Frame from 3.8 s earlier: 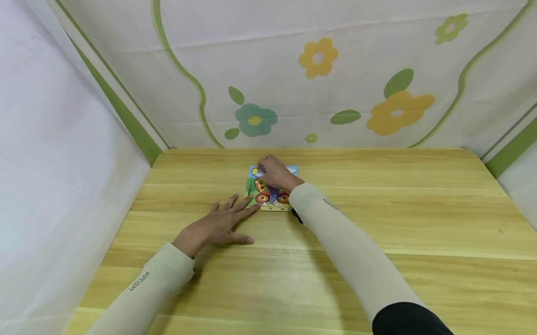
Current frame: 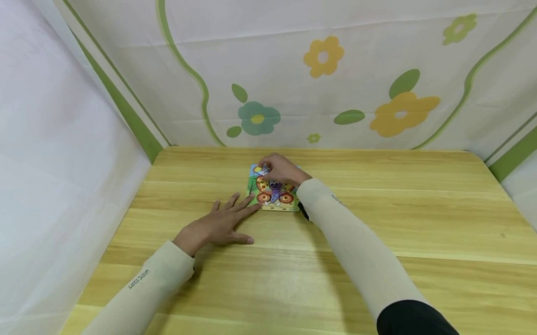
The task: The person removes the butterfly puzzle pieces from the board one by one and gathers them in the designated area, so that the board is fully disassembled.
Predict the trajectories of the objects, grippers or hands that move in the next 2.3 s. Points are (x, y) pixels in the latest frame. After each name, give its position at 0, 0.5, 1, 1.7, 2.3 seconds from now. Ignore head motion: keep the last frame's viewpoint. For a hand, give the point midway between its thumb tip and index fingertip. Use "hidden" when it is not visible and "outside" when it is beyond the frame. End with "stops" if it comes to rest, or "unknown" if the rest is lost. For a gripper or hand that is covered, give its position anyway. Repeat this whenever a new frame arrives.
sun puzzle piece: (262, 172) (262, 171) (267, 170) (297, 166) (315, 166)
right hand: (259, 173) (259, 172) (266, 170) (298, 165) (316, 166)

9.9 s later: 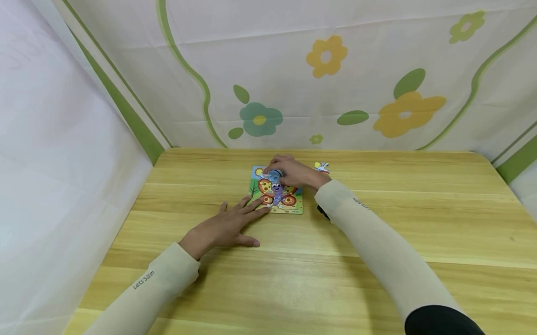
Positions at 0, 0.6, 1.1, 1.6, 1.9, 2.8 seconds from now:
rainbow puzzle piece: (276, 173) (277, 173) (276, 173) (276, 172) (279, 170) (316, 161)
right hand: (270, 178) (270, 176) (272, 176) (272, 175) (276, 171) (315, 160)

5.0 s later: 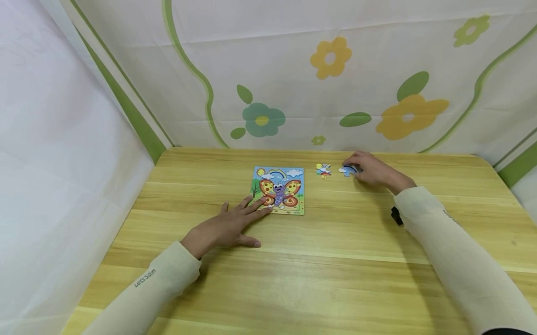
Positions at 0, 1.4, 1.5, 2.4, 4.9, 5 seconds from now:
right hand: (351, 170) (329, 167) (323, 168) (292, 178) (290, 183) (290, 183)

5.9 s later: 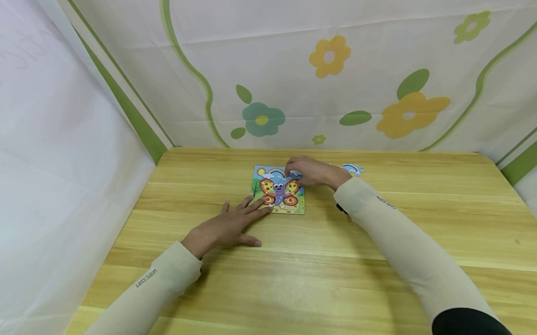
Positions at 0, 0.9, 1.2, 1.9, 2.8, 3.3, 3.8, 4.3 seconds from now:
cloud and wing-tip puzzle piece: (294, 176) (297, 175) (298, 175) (316, 171) (362, 161) (378, 164) (380, 170) (381, 172)

